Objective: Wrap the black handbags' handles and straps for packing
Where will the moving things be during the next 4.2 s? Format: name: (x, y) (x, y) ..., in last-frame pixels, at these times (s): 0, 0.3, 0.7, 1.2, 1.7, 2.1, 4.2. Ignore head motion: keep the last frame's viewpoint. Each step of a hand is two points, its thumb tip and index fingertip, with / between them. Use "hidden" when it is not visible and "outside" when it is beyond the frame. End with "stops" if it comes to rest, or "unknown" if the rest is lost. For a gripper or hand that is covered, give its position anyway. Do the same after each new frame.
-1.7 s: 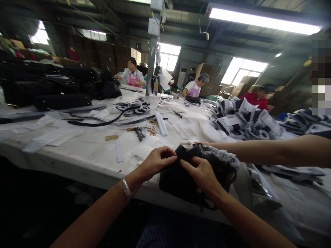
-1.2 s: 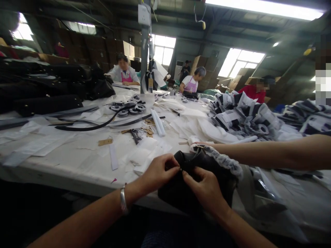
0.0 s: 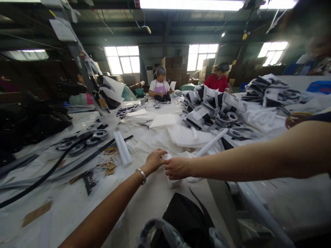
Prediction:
black handbag: (184, 226) (184, 226) (184, 226) (184, 226) (184, 226) (184, 226) outside
stack of white wrapping sleeves: (171, 171) (171, 171) (171, 171) (171, 170) (168, 169) (164, 168) (52, 219)
left hand: (167, 160)/(168, 154) (169, 163)/(169, 152) (166, 158)/(163, 145) (161, 152)/(163, 153) (161, 165)/(161, 169) (158, 164)/(160, 168) unknown
right hand: (163, 174)/(165, 173) (203, 183)/(199, 188) (177, 162)/(177, 158) (171, 156)/(172, 154) (167, 166)/(170, 166) (167, 170)/(164, 166) (196, 197)/(192, 175)

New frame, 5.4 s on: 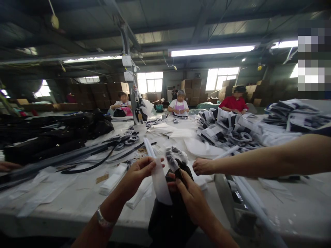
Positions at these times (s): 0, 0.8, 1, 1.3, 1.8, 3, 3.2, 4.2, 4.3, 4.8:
black handbag: (173, 207) (174, 203) (174, 202) (178, 201) (178, 197) (173, 203) (171, 202) (175, 199) (170, 199) (168, 189)
translucent white wrapping sleeve: (161, 182) (163, 161) (165, 155) (159, 153) (174, 155) (170, 162) (165, 161) (168, 163) (161, 168) (166, 162)
left hand: (156, 161)/(156, 165) (165, 152)/(165, 156) (173, 151)/(171, 150) (166, 150)/(163, 153) (175, 151)/(178, 156) (172, 174)/(173, 164) (167, 172)/(168, 161) (163, 200)/(158, 190) (160, 192)/(156, 186) (155, 182)/(150, 170)
right hand: (175, 177)/(172, 170) (165, 176)/(163, 174) (163, 170)/(156, 177) (158, 173)/(154, 180) (165, 174)/(158, 179) (165, 179)/(165, 167) (163, 189)/(168, 168) (164, 181)/(160, 177) (181, 174)/(176, 172) (182, 186)/(179, 184)

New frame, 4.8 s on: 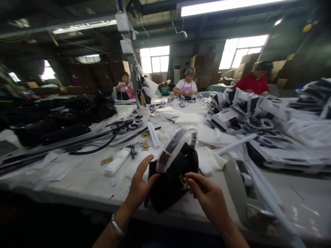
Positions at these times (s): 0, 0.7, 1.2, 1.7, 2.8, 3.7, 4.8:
translucent white wrapping sleeve: (171, 152) (183, 151) (184, 150) (179, 146) (180, 151) (179, 150) (164, 145)
translucent white wrapping sleeve: hidden hidden (118, 158) (121, 177) (143, 220) (144, 212) hidden
left hand: (157, 172)/(153, 158) (134, 190)/(139, 190) (116, 156)/(115, 156) (120, 173)/(122, 173) (148, 203)/(152, 208) (149, 203)/(154, 186) unknown
right hand: (188, 180)/(185, 177) (151, 195)/(153, 197) (153, 196)/(158, 203) (153, 191)/(155, 196) (154, 196)/(156, 206) (155, 196)/(152, 192) (152, 196)/(151, 196)

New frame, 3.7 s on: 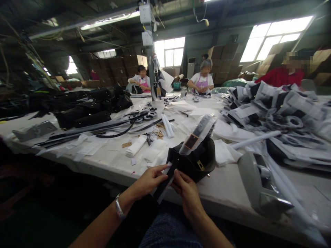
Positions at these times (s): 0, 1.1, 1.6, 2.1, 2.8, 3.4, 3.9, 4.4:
black handbag: (191, 162) (189, 158) (192, 160) (196, 161) (192, 163) (186, 161) stops
translucent white wrapping sleeve: (198, 136) (182, 132) (184, 132) (186, 133) (199, 137) (199, 135) stops
translucent white wrapping sleeve: (164, 183) hidden hidden hidden (164, 183) (145, 193) stops

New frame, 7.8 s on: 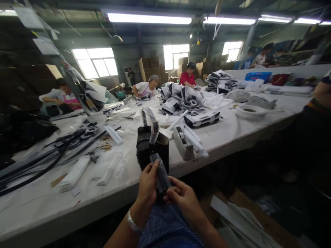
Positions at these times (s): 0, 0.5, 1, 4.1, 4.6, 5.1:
translucent white wrapping sleeve: hidden hidden hidden (59, 167) (126, 183) (221, 203)
left hand: (161, 161)/(160, 163) (161, 162)/(160, 165) (154, 159)/(155, 161) (59, 165)/(63, 164) unknown
right hand: (167, 189)/(166, 177) (165, 186)/(163, 193) (164, 185)/(164, 198) unknown

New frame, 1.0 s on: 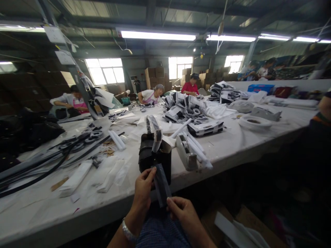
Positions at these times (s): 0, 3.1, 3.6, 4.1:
translucent white wrapping sleeve: hidden (61, 170) (127, 192) (227, 222)
left hand: (157, 169)/(157, 170) (62, 169)/(66, 168) unknown

